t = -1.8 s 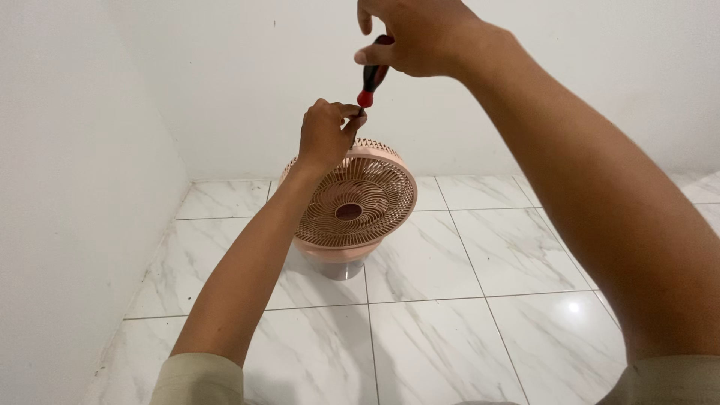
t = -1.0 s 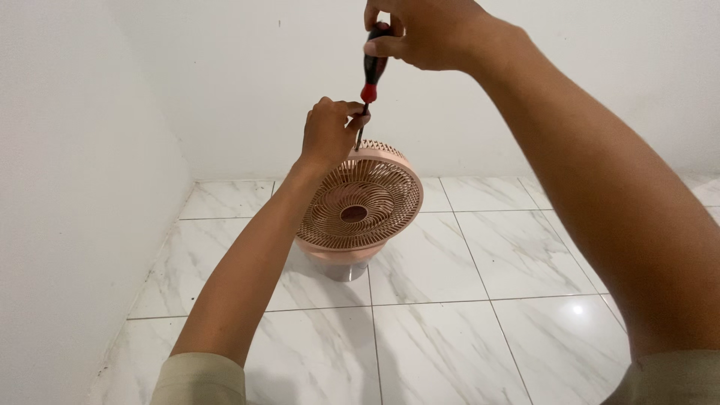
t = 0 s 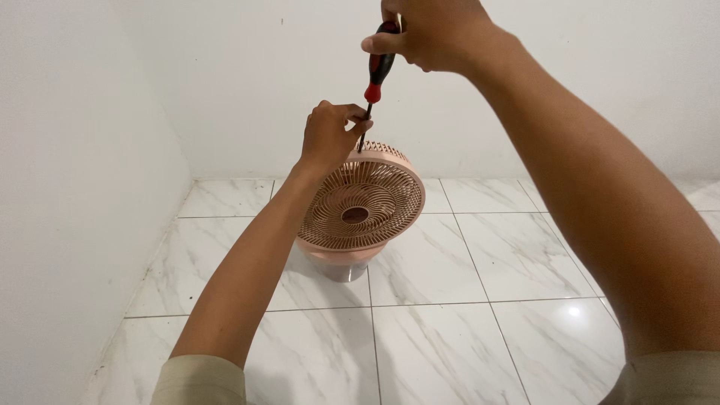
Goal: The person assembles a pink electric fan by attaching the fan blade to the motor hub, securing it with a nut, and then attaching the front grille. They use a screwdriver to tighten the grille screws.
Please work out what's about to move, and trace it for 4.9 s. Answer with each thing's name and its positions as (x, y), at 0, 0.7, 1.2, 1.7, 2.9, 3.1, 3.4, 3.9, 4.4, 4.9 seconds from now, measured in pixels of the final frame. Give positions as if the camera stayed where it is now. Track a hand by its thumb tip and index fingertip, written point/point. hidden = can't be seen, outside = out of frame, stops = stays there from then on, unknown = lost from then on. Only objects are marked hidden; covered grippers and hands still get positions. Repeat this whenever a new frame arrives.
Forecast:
red and black screwdriver: (374, 90) (370, 88) (374, 90) (375, 87) (372, 90) (374, 91) (374, 89) (387, 97) (415, 159) (425, 220)
left hand: (369, 122)/(367, 120) (368, 122)/(367, 121) (371, 123)/(366, 123) (374, 120)/(369, 119) (370, 122)/(366, 121) (372, 122)/(368, 123) (373, 118)/(369, 120) (374, 116)/(366, 118) (392, 136)/(384, 104) (408, 206)/(408, 179)
right hand: (370, 46)/(398, 39) (371, 43)/(383, 30) (361, 36)/(404, 46) (378, 41)/(392, 26) (366, 45)/(394, 42) (360, 35)/(397, 57) (360, 32)/(398, 53) (390, 71)/(420, 74) (425, 193)/(428, 179) (432, 249)/(430, 235)

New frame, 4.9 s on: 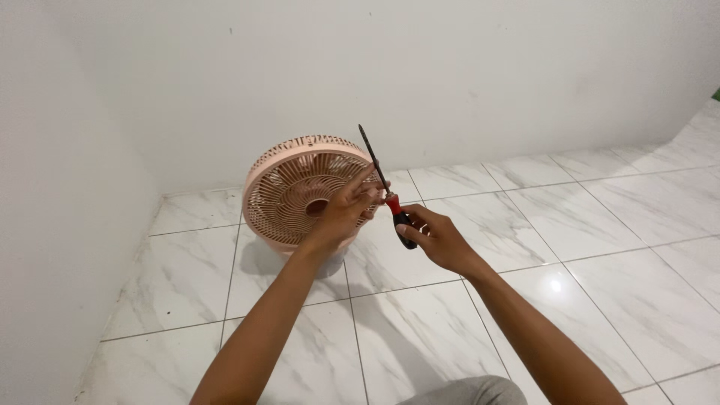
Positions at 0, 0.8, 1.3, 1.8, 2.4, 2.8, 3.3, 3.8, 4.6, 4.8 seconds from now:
red and black screwdriver: (391, 200) (430, 293) (430, 319) (433, 324) (431, 324) (431, 319) (433, 311) (423, 302) stops
left hand: (375, 188)/(374, 164) (424, 289)/(429, 289) (424, 320)/(431, 329) (429, 324)/(435, 334) (430, 325)/(433, 336) (423, 320)/(423, 324) (386, 298)/(389, 295) (338, 280)/(340, 272) (278, 188)/(247, 160) (278, 188)/(245, 158)
right hand: (400, 228)/(398, 215) (427, 306)/(428, 300) (428, 330)/(432, 329) (432, 334)/(436, 333) (430, 333)/(435, 332) (433, 330)/(443, 326) (424, 331)/(436, 309) (383, 307)/(395, 281) (338, 182)/(357, 138) (336, 179)/(355, 139)

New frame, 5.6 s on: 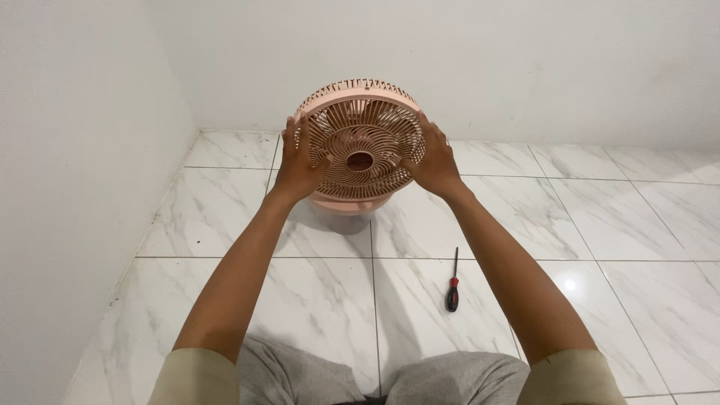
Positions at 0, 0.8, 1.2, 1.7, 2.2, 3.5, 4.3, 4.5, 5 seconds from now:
red and black screwdriver: (453, 283) (453, 283) (453, 283) (453, 283) (466, 295) (460, 261) (428, 218) (425, 197) (437, 88)
left hand: (331, 159)/(301, 112) (386, 205)/(380, 164) (424, 260)/(424, 225) (432, 306)/(429, 278) (453, 312)/(448, 297) (443, 256)/(454, 239) (400, 211)/(399, 204) (391, 197)/(397, 187) (395, 108)/(398, 105)
right hand: (397, 163)/(422, 112) (432, 206)/(457, 158) (460, 264)/(486, 230) (462, 314)/(478, 296) (452, 316)/(463, 308) (455, 288)/(455, 273) (450, 231)/(457, 215) (454, 200)/(465, 186) (479, 66)/(504, 48)

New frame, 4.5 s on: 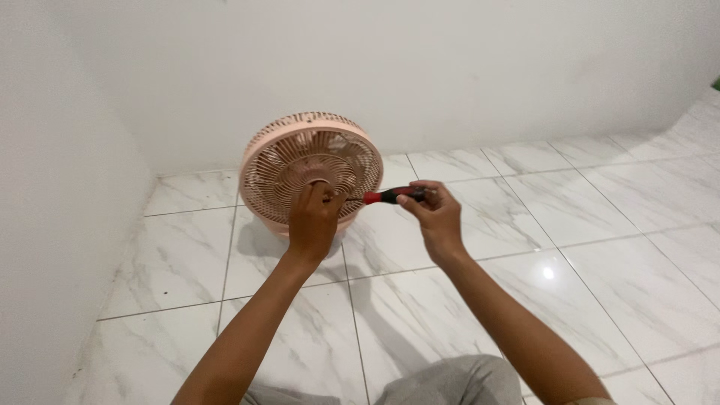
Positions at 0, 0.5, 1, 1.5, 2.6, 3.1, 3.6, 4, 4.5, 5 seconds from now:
red and black screwdriver: (371, 198) (365, 95) (352, 58) (349, 55) (339, 45) (339, 45) (342, 45) (338, 41) (335, 42) (334, 46)
left hand: (341, 203)/(346, 193) (334, 119)/(336, 116) (336, 94)/(335, 93) (335, 91)/(333, 89) (333, 88)/(332, 86) (333, 87)/(333, 88) (339, 88)/(331, 93) (334, 84)/(335, 82) (334, 84)/(329, 87) (331, 88)/(334, 87)
right hand: (400, 199)/(409, 185) (396, 73)/(416, 56) (372, 26)/outside (370, 22)/outside outside outside outside outside outside outside

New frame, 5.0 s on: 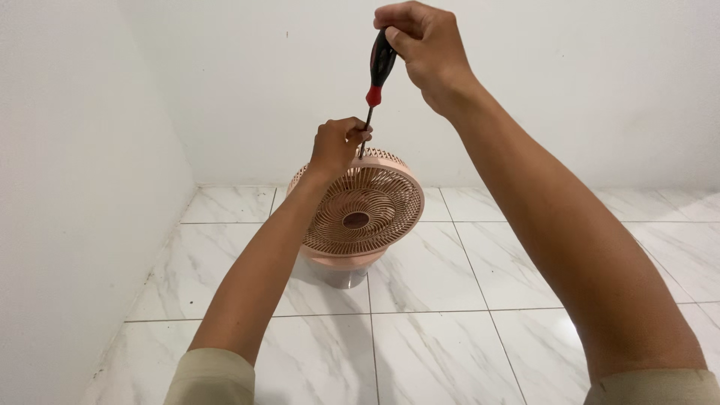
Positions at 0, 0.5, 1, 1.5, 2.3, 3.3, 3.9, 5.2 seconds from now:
right hand: (388, 29)/(379, 18) (390, 30)/(380, 18) (391, 28)/(380, 13) (388, 29)/(376, 24) (386, 35)/(386, 24) (393, 32)/(386, 17) (394, 33)/(395, 11) (388, 39)/(385, 21)

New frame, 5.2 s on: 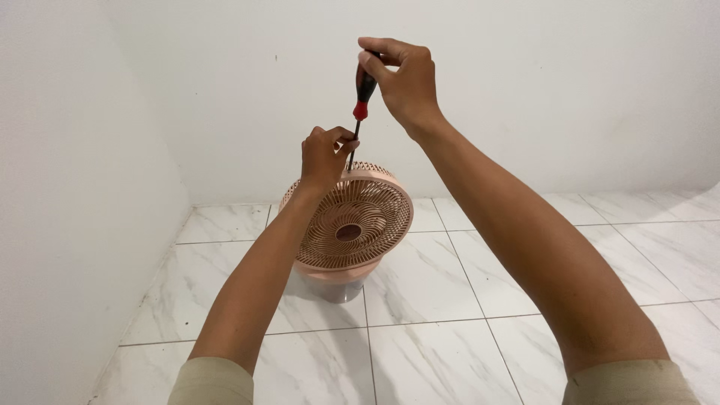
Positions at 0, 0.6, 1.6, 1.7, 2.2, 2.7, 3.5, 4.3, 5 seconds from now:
red and black screwdriver: (361, 110) (362, 106) (361, 112) (362, 111) (360, 110) (360, 110) (377, 110) (405, 230) (426, 316)
left hand: (357, 143)/(354, 142) (358, 139)/(350, 140) (358, 143)/(350, 144) (358, 143)/(350, 145) (356, 144)/(355, 139) (358, 142)/(351, 144) (351, 132)/(342, 133) (395, 236)/(391, 210) (421, 327)/(424, 309)
right hand: (368, 60)/(365, 44) (360, 69)/(368, 24) (364, 72)/(371, 48) (364, 73)/(372, 57) (365, 67)/(372, 58) (355, 74)/(366, 60) (402, 81)/(415, 65) (400, 266)/(406, 249) (430, 347)/(429, 330)

